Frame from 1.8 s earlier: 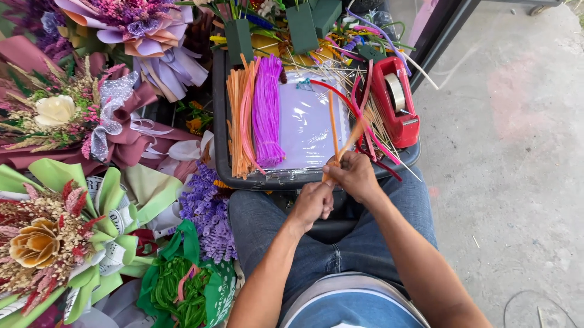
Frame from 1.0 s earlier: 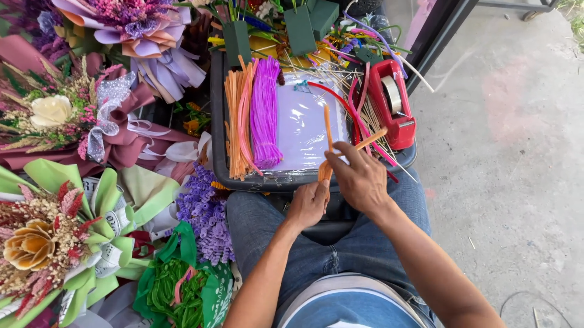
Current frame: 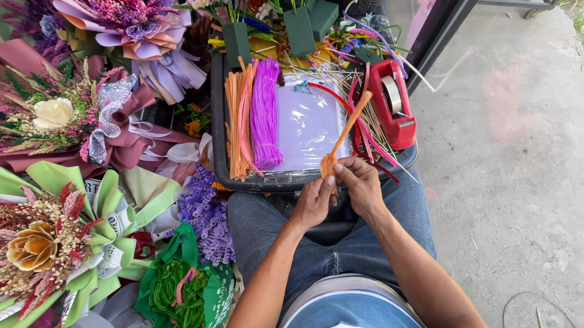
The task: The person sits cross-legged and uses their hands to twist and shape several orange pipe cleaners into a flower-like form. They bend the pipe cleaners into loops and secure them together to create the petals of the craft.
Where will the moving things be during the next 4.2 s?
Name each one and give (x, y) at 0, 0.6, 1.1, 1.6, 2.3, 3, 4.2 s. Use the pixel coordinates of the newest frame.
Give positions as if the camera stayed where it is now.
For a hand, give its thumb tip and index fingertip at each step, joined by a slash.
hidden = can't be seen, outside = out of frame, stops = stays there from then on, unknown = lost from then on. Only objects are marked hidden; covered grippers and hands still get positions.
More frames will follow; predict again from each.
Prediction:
orange pipe cleaner petal: (328, 164) (328, 164) (323, 164) (314, 156) (318, 158) (322, 157) (312, 166)
left hand: (332, 176)/(336, 197) (331, 174)/(332, 195) (328, 172)/(332, 195) (319, 164)/(326, 177) (323, 163)/(339, 172) (331, 152)/(334, 173) (330, 170)/(327, 180)
right hand: (330, 163)/(330, 164) (329, 173)/(326, 167) (324, 176)/(321, 173) (330, 177)/(323, 164) (326, 178)/(325, 184) (325, 171)/(327, 188) (322, 180)/(326, 191)

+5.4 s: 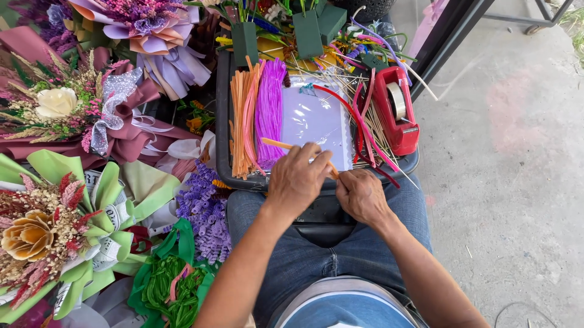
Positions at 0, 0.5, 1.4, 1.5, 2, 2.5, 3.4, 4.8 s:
orange pipe cleaner petal: (330, 169) (324, 169) (322, 162) (322, 162) (322, 162) (318, 161) hidden (319, 165)
left hand: (328, 166)/(329, 157) (311, 164)/(316, 166) (324, 171)/(324, 170) (326, 173)/(324, 170) (329, 171)/(322, 172) (326, 168)/(326, 174) (328, 185)/(328, 179) (318, 168)/(320, 163)
right hand: (337, 182)/(346, 189) (338, 181)/(338, 192) (332, 176)/(333, 191) (331, 176)/(333, 190) (331, 177)/(335, 189) (327, 175)/(333, 186) (332, 185)/(341, 189) (322, 177)/(321, 176)

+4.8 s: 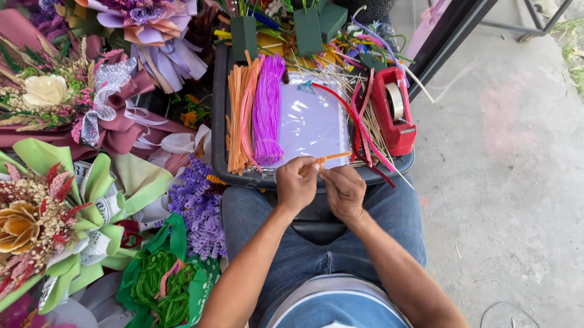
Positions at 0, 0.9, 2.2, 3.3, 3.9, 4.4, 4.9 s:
orange pipe cleaner petal: (318, 162) hidden hidden (314, 158) (322, 163) (331, 167) (335, 168)
left hand: (316, 166)/(318, 160) (319, 173)/(325, 169) (319, 182)/(324, 178) (328, 163)/(326, 174) (330, 168)/(329, 178) (327, 168)/(330, 172) (333, 175)/(333, 180)
right hand: (320, 174)/(319, 173) (324, 171)/(322, 164) (323, 182)/(325, 183) (322, 178)/(320, 178) (342, 179)/(339, 174) (336, 162)/(336, 167) (339, 151)/(339, 159)

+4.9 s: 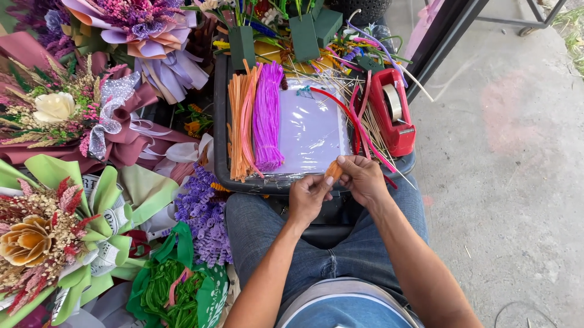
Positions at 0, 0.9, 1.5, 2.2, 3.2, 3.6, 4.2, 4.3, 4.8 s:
orange pipe cleaner petal: (334, 171) (334, 178) (324, 166) (319, 172) (321, 174) (328, 174) (325, 177) (327, 178) (319, 171)
left hand: (332, 179)/(332, 183) (339, 195)/(332, 198) (310, 170)/(310, 177) (312, 155)/(314, 169) (327, 167)/(324, 183) (326, 169)/(328, 180) (316, 163)/(320, 172) (321, 164)/(321, 172) (311, 152)/(314, 164)
right hand: (337, 155)/(338, 162) (333, 155)/(337, 169) (322, 174)/(321, 187) (322, 182)/(321, 197) (324, 184)/(323, 184) (327, 185)/(328, 188) (327, 185)/(330, 191) (328, 185)/(332, 193) (323, 186)/(317, 186)

